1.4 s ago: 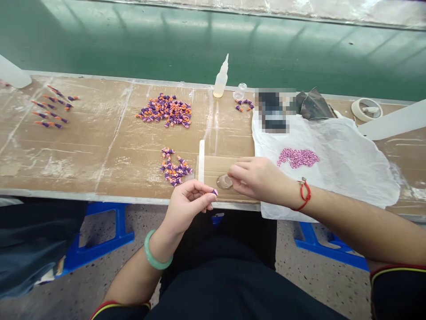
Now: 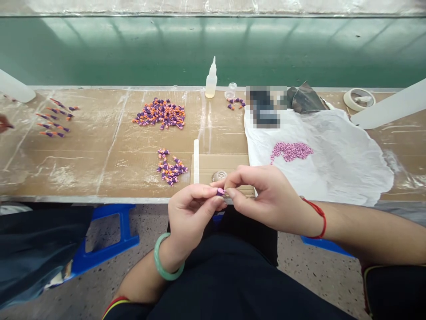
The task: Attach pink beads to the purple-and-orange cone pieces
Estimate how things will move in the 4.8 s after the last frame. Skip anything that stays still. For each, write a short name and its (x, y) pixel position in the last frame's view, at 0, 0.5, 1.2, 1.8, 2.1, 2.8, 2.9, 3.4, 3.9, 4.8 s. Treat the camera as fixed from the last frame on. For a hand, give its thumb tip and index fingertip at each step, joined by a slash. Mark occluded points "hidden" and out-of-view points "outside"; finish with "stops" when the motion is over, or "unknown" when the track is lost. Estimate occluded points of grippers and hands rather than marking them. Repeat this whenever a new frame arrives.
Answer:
purple-and-orange cone piece: (220, 192) (220, 190) (174, 170) hidden hidden hidden hidden hidden hidden hidden
purple-and-orange cone piece: hidden hidden hidden hidden (163, 126) (199, 171) (202, 176) (228, 199) hidden hidden
left hand: (224, 199)/(217, 196) (226, 195)/(217, 195) (177, 172)/(174, 169) (160, 129)/(159, 125) (167, 131)/(163, 129) (200, 165)/(195, 169) (202, 169)/(197, 174) (226, 193)/(225, 203) (270, 195)/(270, 203) (266, 202)/(266, 207)
right hand: (227, 190)/(227, 199) (227, 188)/(228, 200) (280, 160)/(280, 166) (297, 158)/(295, 164) (292, 163)/(289, 167) (274, 168)/(275, 171) (274, 168)/(275, 171) (274, 169)/(274, 175) (279, 188)/(288, 199) (272, 196)/(283, 213)

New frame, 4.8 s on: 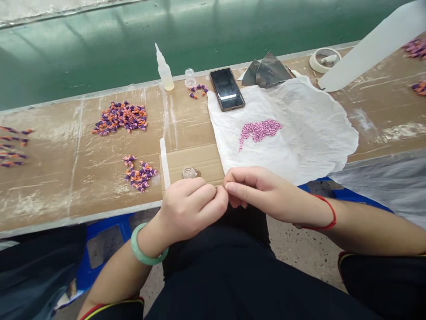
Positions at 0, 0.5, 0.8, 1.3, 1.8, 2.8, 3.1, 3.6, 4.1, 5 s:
purple-and-orange cone piece: hidden hidden hidden hidden (170, 204) (156, 204) (162, 211) (171, 212) (166, 217) (174, 209)
tiny pink bead: hidden hidden hidden hidden hidden (174, 189) (176, 205) (175, 212) hidden hidden
left hand: (220, 194)/(222, 198) (219, 193)/(221, 203) (215, 193)/(217, 206) (209, 197)/(208, 209) (172, 202)/(171, 205) (154, 207)/(159, 206) (160, 216)/(165, 212) (169, 220)/(171, 215) (168, 222)/(167, 219) (176, 218)/(177, 210)
right hand: (223, 188)/(235, 203) (227, 189)/(232, 201) (225, 189)/(227, 200) (220, 194)/(223, 204) (203, 171)/(207, 173) (173, 191)/(182, 193) (176, 205)/(183, 211) (175, 212)/(182, 220) (175, 215)/(179, 227) (180, 211)/(186, 220)

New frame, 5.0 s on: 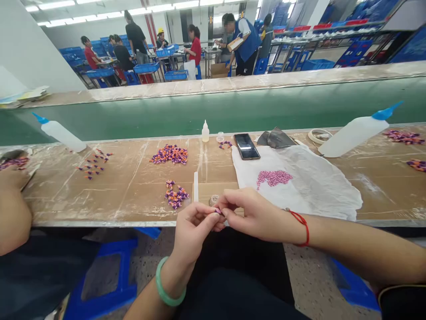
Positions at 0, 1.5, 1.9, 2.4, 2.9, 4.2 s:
purple-and-orange cone piece: hidden hidden (181, 168) (196, 194) (215, 224) (215, 226)
left hand: (222, 213)/(217, 215) (175, 162)/(170, 163) (185, 171)/(175, 168) (202, 198)/(192, 192) (216, 220)/(211, 226) (214, 222)/(212, 229)
right hand: (223, 213)/(225, 220) (278, 188)/(274, 194) (278, 185)/(275, 190) (276, 184)/(274, 187) (274, 186)/(272, 188) (275, 186)/(270, 188)

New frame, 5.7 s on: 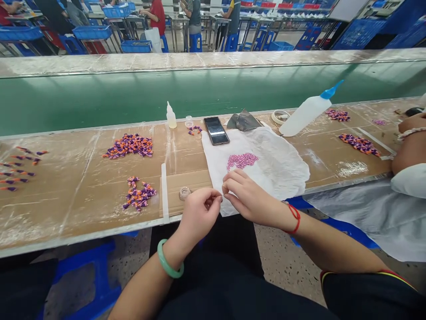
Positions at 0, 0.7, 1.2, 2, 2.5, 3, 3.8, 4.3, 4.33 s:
purple-and-orange cone piece: (218, 199) (217, 205) (209, 207) (173, 221) (162, 214) (172, 218) (188, 224) stops
left hand: (219, 198)/(222, 204) (218, 202)/(216, 207) (209, 205)/(206, 210) (174, 224)/(174, 221) (164, 217)/(165, 214) (174, 224)/(173, 218) (191, 229)/(186, 224) stops
right hand: (226, 192)/(227, 200) (223, 198)/(224, 204) (214, 201)/(216, 207) (191, 188)/(194, 191) (176, 197)/(182, 199) (181, 214)/(188, 218) (196, 220)/(201, 230) (197, 218)/(200, 229) (198, 218)/(200, 229)

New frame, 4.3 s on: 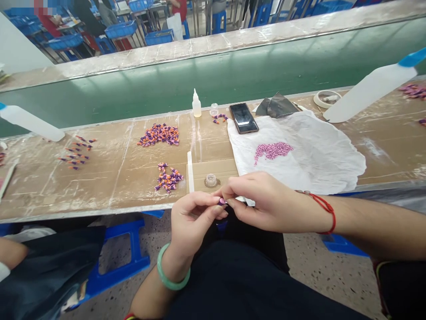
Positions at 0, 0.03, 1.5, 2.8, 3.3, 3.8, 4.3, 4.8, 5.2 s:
purple-and-orange cone piece: hidden hidden hidden (188, 186) (200, 201) (218, 204) (228, 198) (240, 191) (249, 185)
left hand: (225, 206)/(220, 204) (225, 205)/(221, 204) (169, 149)/(171, 148) (193, 188)/(185, 188) (202, 200)/(198, 204) (220, 200)/(217, 207) (251, 179)/(256, 183) (248, 180)/(252, 186) (247, 183)/(249, 192)
right hand: (230, 199)/(231, 210) (230, 199)/(232, 210) (266, 165)/(259, 166) (272, 157)/(270, 161) (267, 155)/(266, 160) (266, 157)/(266, 162) (258, 172)/(262, 179) (258, 173)/(258, 182) (257, 180)/(259, 187)

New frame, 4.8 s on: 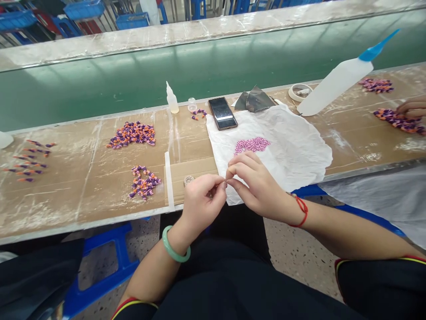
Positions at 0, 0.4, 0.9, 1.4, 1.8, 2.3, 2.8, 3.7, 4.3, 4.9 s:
purple-and-orange cone piece: (215, 195) (224, 189) (204, 194) (186, 199) (178, 199) (177, 198) (169, 197) (177, 202) (177, 201) (173, 194)
tiny pink bead: (226, 180) hidden hidden hidden hidden hidden (179, 189) hidden hidden hidden
left hand: (223, 183)/(228, 189) (221, 187)/(224, 196) (218, 192)/(220, 202) (187, 199)/(186, 202) (179, 197)/(178, 202) (179, 198)/(178, 200) (169, 199)/(171, 200) (176, 206)/(177, 204) (177, 204)/(177, 202) (174, 196)/(173, 195)
right hand: (232, 176)/(232, 186) (231, 183)/(233, 191) (228, 190)/(232, 195) (210, 180)/(212, 181) (197, 177)/(197, 177) (192, 178)/(194, 179) (179, 190)/(188, 191) (184, 202)/(189, 205) (187, 199)/(193, 204) (196, 178)/(193, 178)

